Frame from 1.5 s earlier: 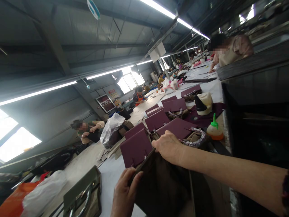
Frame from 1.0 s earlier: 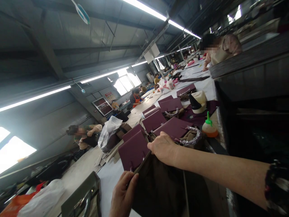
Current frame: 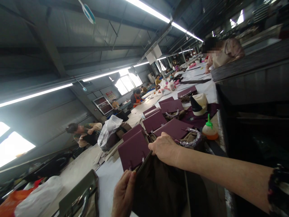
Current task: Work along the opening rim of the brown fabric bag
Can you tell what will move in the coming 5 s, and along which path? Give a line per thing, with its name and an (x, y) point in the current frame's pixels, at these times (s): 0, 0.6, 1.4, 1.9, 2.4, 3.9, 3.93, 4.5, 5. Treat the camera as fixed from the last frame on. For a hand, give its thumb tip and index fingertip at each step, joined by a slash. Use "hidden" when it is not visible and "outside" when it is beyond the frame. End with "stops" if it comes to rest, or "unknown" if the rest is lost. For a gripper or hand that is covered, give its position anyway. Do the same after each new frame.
brown fabric bag: (163, 188) (162, 199) (154, 187) (154, 183) (153, 182) (154, 182) (154, 183) (154, 183) (149, 181)
left hand: (137, 173)/(137, 185) (130, 176)/(132, 174) (125, 176)/(127, 173) (126, 172)/(129, 171) (127, 170)/(131, 170) (134, 163)/(136, 166) (133, 165)/(136, 166) (129, 176)/(131, 174) (128, 177)/(131, 177)
right hand: (156, 150)/(155, 152) (148, 152)/(150, 151) (144, 150)/(147, 150) (144, 149)/(147, 149) (144, 149)/(147, 150) (146, 150)/(148, 150) (146, 150)/(148, 150) (148, 150)/(147, 144) (152, 150)/(150, 147)

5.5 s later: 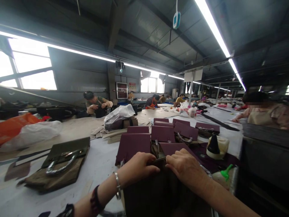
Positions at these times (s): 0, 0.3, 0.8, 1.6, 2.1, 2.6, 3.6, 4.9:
brown fabric bag: (156, 193) (170, 198) (172, 209) (182, 208) (177, 205) (173, 200) (169, 204) (172, 196)
left hand: (157, 171)/(158, 167) (163, 165)/(164, 169) (164, 182)/(174, 173) (162, 175)/(167, 180) (161, 173)/(163, 175) (162, 172)/(163, 180) (160, 172)/(162, 178) (159, 166)/(163, 170)
right hand: (169, 165)/(170, 167) (189, 180)/(182, 161) (187, 188)/(187, 189) (192, 178)/(188, 181) (186, 177)/(182, 175) (185, 173)/(179, 168) (174, 171)/(174, 172) (180, 174)/(178, 175)

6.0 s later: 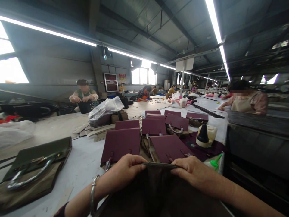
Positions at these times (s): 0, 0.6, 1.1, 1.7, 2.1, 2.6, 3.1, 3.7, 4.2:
brown fabric bag: (158, 194) (166, 198) (174, 191) (168, 211) (169, 207) (170, 207) (169, 210) (164, 213) (166, 204)
left hand: (149, 166)/(151, 172) (154, 175)/(158, 177) (160, 179)/(165, 172) (161, 172)/(161, 178) (163, 171)/(166, 177) (166, 174)/(164, 175) (166, 170)/(161, 174) (159, 173)/(158, 172) (169, 173)/(161, 172)
right hand: (173, 169)/(176, 179) (174, 170)/(172, 175) (178, 177)/(173, 176) (168, 176)/(169, 171) (166, 171)/(171, 174) (167, 164)/(169, 170) (174, 158)/(175, 164) (168, 168)/(170, 169) (174, 171)/(171, 166)

